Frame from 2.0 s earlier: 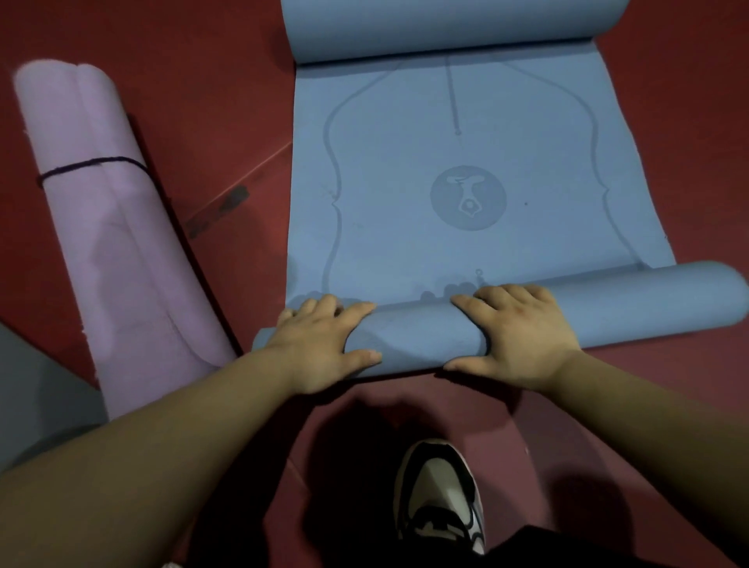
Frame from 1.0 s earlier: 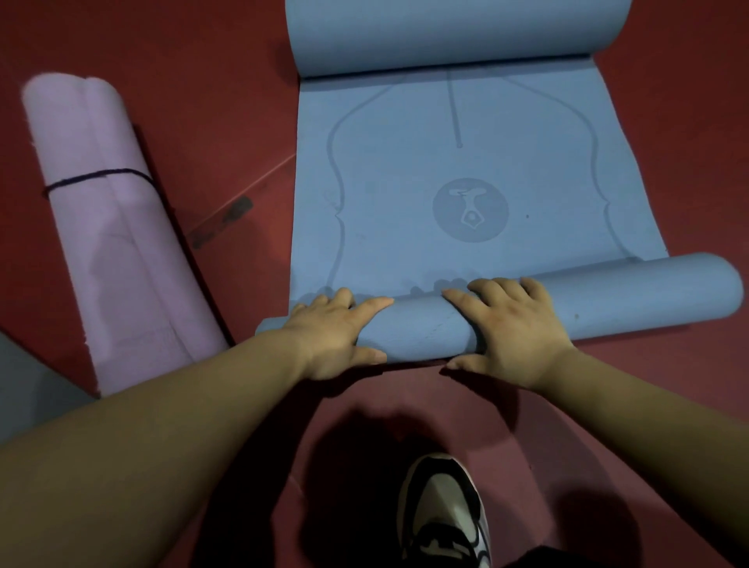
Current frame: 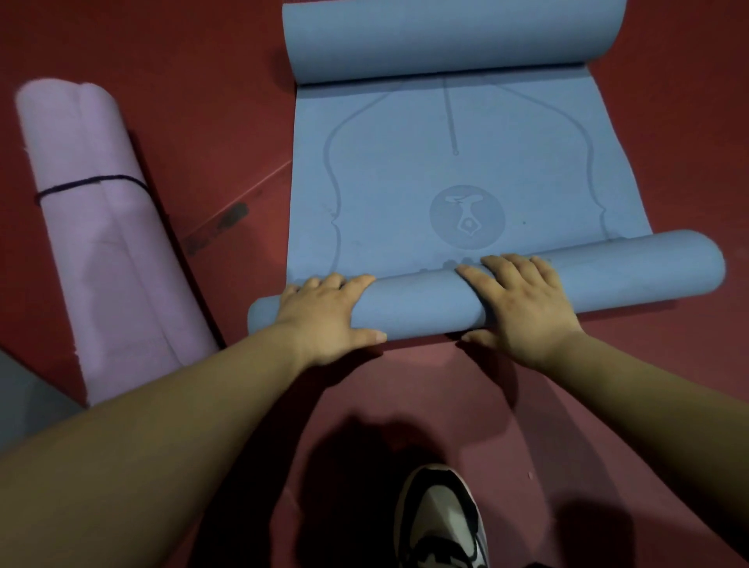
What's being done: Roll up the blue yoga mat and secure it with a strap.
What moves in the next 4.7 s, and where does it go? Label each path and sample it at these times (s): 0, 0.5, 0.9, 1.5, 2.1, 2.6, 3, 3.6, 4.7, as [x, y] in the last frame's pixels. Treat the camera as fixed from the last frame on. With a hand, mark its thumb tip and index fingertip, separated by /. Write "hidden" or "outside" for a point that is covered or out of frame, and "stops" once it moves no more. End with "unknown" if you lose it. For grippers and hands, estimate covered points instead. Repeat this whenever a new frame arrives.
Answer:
blue yoga mat: [466, 182] [464, 178] [463, 175] [478, 253] [479, 270] [478, 260] [475, 259] [476, 250] [479, 251]
left hand: [386, 331]/[372, 271] [391, 338]/[377, 260] [390, 332]/[374, 251] [393, 444]/[380, 359] [399, 464]/[374, 382] [396, 441]/[373, 364] [392, 414]/[376, 356] [391, 401]/[365, 342] [403, 415]/[376, 343]
right hand: [464, 344]/[467, 267] [459, 327]/[457, 251] [462, 318]/[456, 245] [484, 434]/[459, 351] [455, 457]/[463, 380] [449, 418]/[448, 357] [448, 404]/[464, 349] [439, 360]/[456, 336] [450, 371]/[473, 336]

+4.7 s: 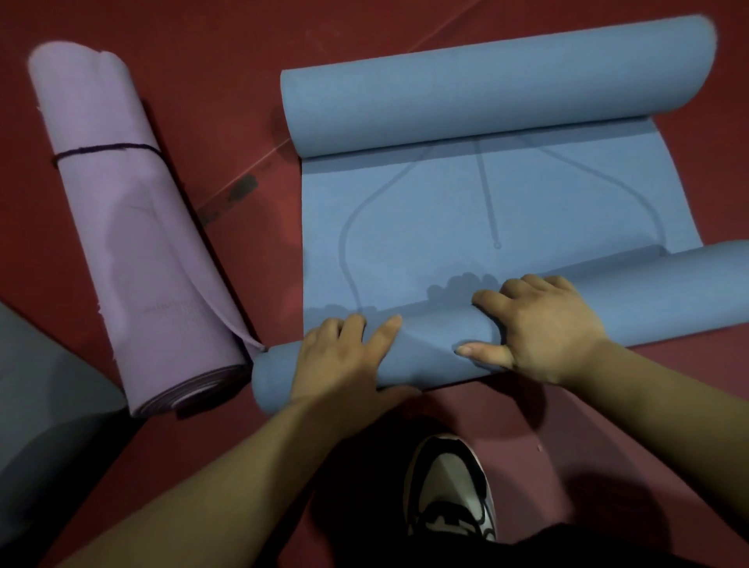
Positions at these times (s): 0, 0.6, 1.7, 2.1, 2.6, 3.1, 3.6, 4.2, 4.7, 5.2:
blue yoga mat: [496, 223] [523, 271] [517, 246] [517, 236] [511, 228] [513, 221] [525, 276] [536, 309] [510, 319] [501, 328]
left hand: [415, 387]/[388, 316] [418, 414]/[404, 344] [414, 343]/[398, 301] [417, 367]/[391, 303] [414, 330]/[393, 276] [422, 338]/[403, 259] [424, 400]/[406, 319] [427, 420]/[411, 344] [422, 390]/[395, 338] [422, 334]/[391, 317]
right hand: [462, 345]/[486, 310] [472, 370]/[480, 343] [474, 369]/[490, 304] [472, 342]/[474, 283] [489, 363]/[484, 277] [485, 343]/[476, 254] [509, 407]/[478, 309] [507, 436]/[487, 339] [493, 355]/[507, 277] [493, 294]/[515, 226]

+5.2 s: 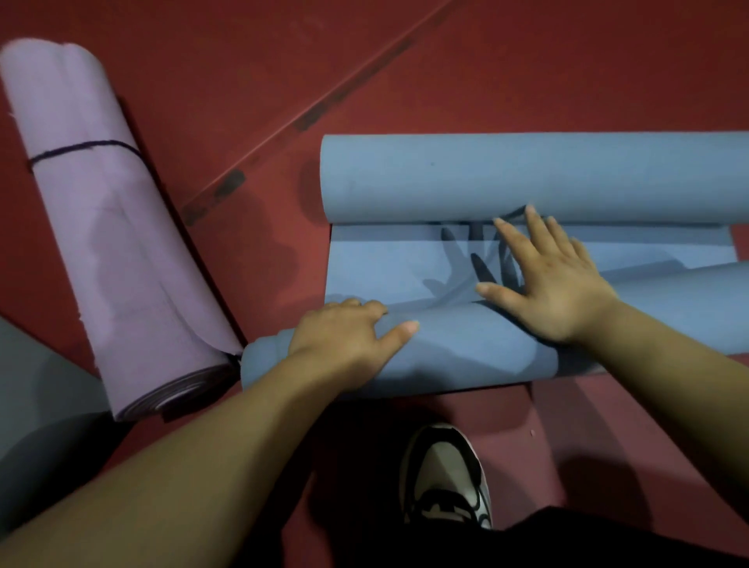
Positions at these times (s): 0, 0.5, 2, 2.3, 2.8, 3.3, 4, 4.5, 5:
blue yoga mat: [491, 316] [483, 312] [490, 288] [492, 323] [490, 352] [481, 343] [509, 333] [505, 328] [487, 327]
left hand: [413, 324]/[383, 309] [412, 335]/[377, 303] [431, 343]/[412, 262] [431, 435]/[409, 330] [427, 409]/[388, 324] [426, 368]/[382, 310] [428, 378]/[375, 314] [423, 332]/[383, 277] [419, 310]/[380, 274]
right hand: [482, 282]/[503, 215] [482, 270]/[508, 213] [475, 329]/[477, 245] [490, 429]/[471, 333] [473, 331]/[474, 283] [486, 291]/[519, 240] [470, 268]/[515, 189] [494, 242]/[518, 184] [475, 280]/[511, 205]

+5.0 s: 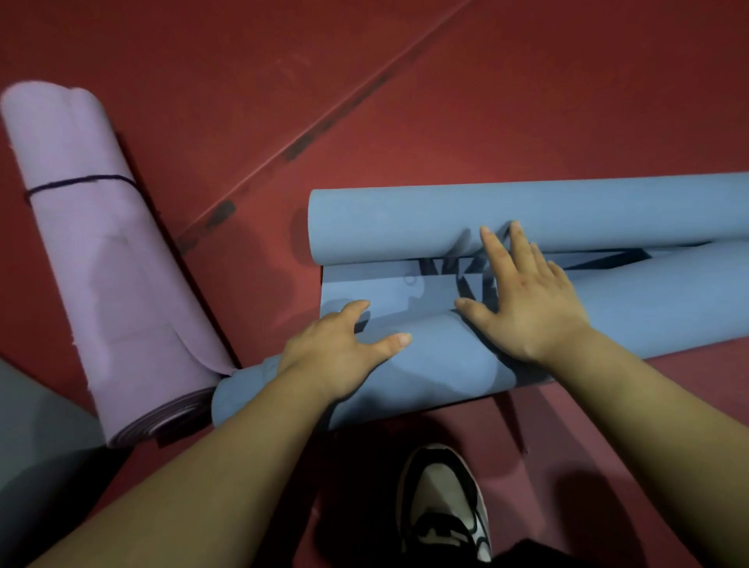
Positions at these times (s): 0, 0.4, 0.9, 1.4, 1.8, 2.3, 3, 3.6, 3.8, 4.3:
blue yoga mat: [474, 345] [482, 334] [483, 360] [490, 363] [468, 356] [474, 357] [477, 384] [482, 345] [482, 346] [478, 361]
left hand: [406, 332]/[368, 296] [436, 387]/[386, 302] [438, 418]/[393, 309] [435, 422]/[386, 336] [416, 351]/[373, 292] [421, 407]/[383, 300] [418, 427]/[385, 330] [417, 415]/[361, 313] [407, 395]/[360, 299] [410, 428]/[367, 330]
right hand: [460, 299]/[490, 226] [451, 269]/[474, 206] [459, 318]/[484, 246] [453, 298]/[477, 230] [445, 304]/[471, 244] [441, 321]/[459, 251] [452, 358]/[456, 277] [442, 271]/[457, 215] [435, 283]/[450, 216] [479, 430]/[442, 308]

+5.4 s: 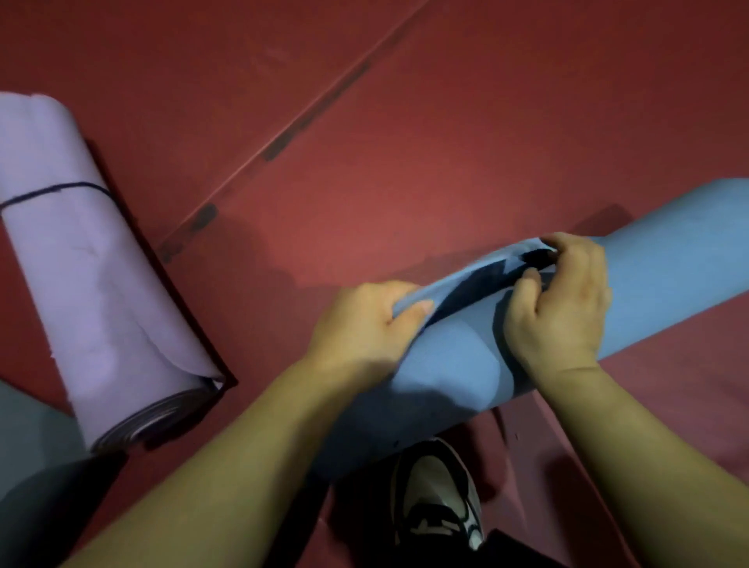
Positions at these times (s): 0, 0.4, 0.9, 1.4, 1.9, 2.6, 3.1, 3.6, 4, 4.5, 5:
blue yoga mat: [491, 345] [510, 342] [532, 333] [303, 319] outside hidden hidden hidden hidden hidden hidden
left hand: [430, 304]/[429, 300] [470, 362]/[449, 340] [482, 377]/[443, 289] [333, 457]/[219, 343] unknown
right hand: [537, 276]/[548, 241] [547, 273]/[575, 247] [558, 284]/[686, 297] [250, 282]/[389, 186] unknown

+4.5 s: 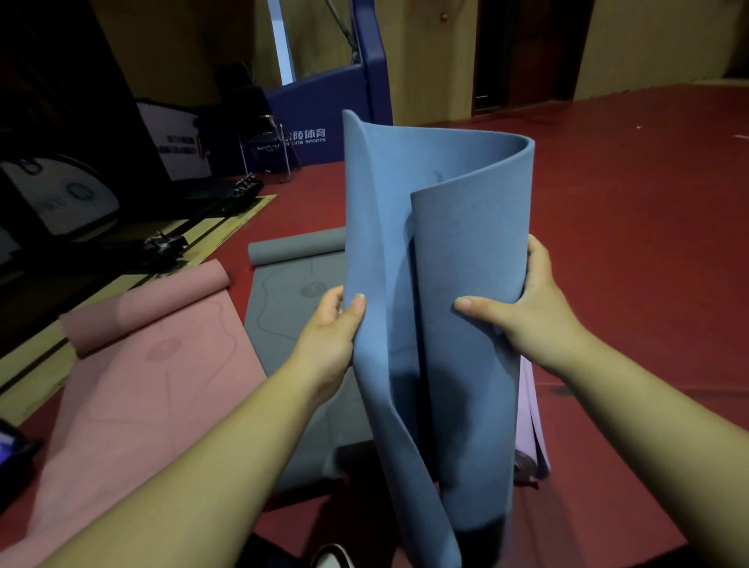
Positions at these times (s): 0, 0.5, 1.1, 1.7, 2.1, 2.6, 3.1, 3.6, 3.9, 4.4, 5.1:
blue yoga mat: [451, 340] [444, 340] [421, 330] [450, 314] [450, 305] [463, 298] [474, 332] [482, 349] [484, 351] [507, 345] [508, 357]
left hand: [362, 295]/[366, 290] [406, 312]/[392, 287] [410, 288]/[361, 238] [435, 244]/[369, 190] [449, 253]/[345, 117] [451, 191]/[386, 121] [477, 260]/[408, 195] [448, 243]/[425, 214] [410, 197]/[430, 200] [454, 211]/[463, 217] [457, 230]/[477, 223]
right hand: [457, 307]/[508, 231] [458, 287]/[478, 229] [425, 350]/[445, 246] [474, 177]/[477, 172] [493, 171]/[503, 134] [514, 156]/[487, 146] [510, 216]/[489, 187] [531, 213]/[494, 198] [542, 217]/[505, 202] [545, 197]/[522, 188] [545, 204]/[526, 215]

